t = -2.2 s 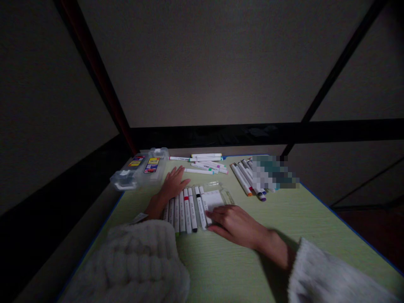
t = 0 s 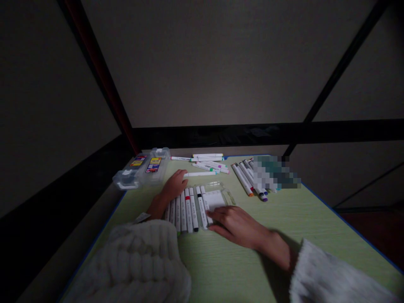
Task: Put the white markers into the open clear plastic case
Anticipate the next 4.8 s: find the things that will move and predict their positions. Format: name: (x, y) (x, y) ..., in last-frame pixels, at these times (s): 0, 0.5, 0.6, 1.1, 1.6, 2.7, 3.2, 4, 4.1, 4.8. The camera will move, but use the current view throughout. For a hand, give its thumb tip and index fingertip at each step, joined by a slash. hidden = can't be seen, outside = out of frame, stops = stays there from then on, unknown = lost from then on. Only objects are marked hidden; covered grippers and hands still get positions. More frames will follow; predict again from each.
white marker with light blue end: (199, 174) (199, 175) (199, 175) (199, 176) (200, 177) (200, 174) (199, 173) (199, 174) (199, 175) (195, 182)
left hand: (186, 180)/(189, 173) (186, 180)/(189, 175) (186, 180)/(189, 176) (187, 180)/(189, 180) (187, 181)/(188, 181) (190, 175)/(186, 174) (185, 168)/(183, 169) (181, 168)/(180, 168) (181, 168)/(180, 168) (181, 167)/(183, 167)

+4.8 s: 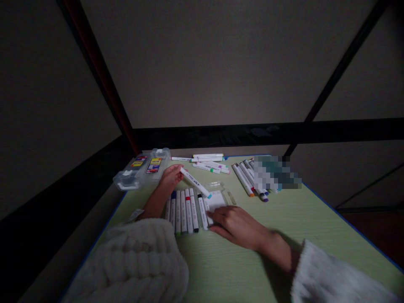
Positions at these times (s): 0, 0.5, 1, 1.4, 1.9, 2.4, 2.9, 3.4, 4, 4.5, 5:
white marker with light blue end: (196, 183) (194, 185) (200, 188) (203, 190) (206, 196) (210, 202) stops
left hand: (181, 167)/(183, 167) (183, 168)/(186, 168) (192, 168)/(193, 169) (199, 168)/(197, 169) (202, 174)/(201, 175) (204, 181)/(206, 181) (205, 182)/(206, 182) (208, 185)/(206, 183) stops
right hand: (210, 228)/(207, 219) (212, 222)/(206, 216) (213, 220)/(204, 209) (211, 222)/(205, 213) (212, 228)/(206, 219) (214, 230)/(209, 221) (213, 230)/(210, 223) (214, 230)/(210, 222) (214, 229)/(206, 216) stops

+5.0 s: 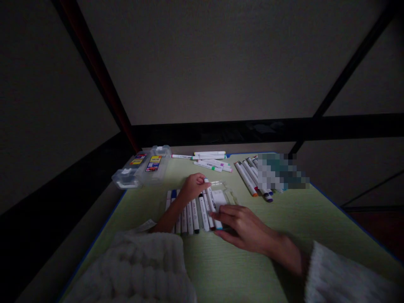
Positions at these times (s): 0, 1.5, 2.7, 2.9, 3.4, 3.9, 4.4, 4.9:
white marker with light blue end: (212, 203) (214, 187) (260, 169) (262, 170) (265, 172) stops
left hand: (209, 185)/(208, 183) (202, 170)/(204, 169) (204, 172)/(206, 172) (204, 172)/(206, 173) (205, 172)/(206, 175) (205, 173)/(206, 176) stops
right hand: (217, 232)/(209, 217) (224, 218)/(217, 211) (266, 186)/(258, 185) (268, 186)/(260, 185) (269, 187)/(262, 189) (272, 187)/(264, 175) (272, 190)/(266, 179) (273, 192)/(267, 181)

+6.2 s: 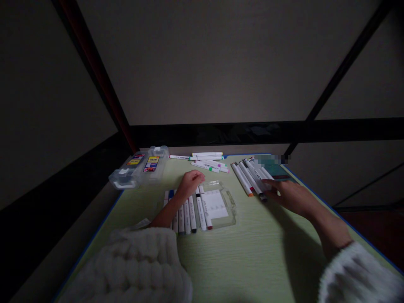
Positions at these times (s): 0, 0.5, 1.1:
right hand: (267, 192)/(261, 184) (267, 189)/(262, 180) (245, 191)/(240, 189)

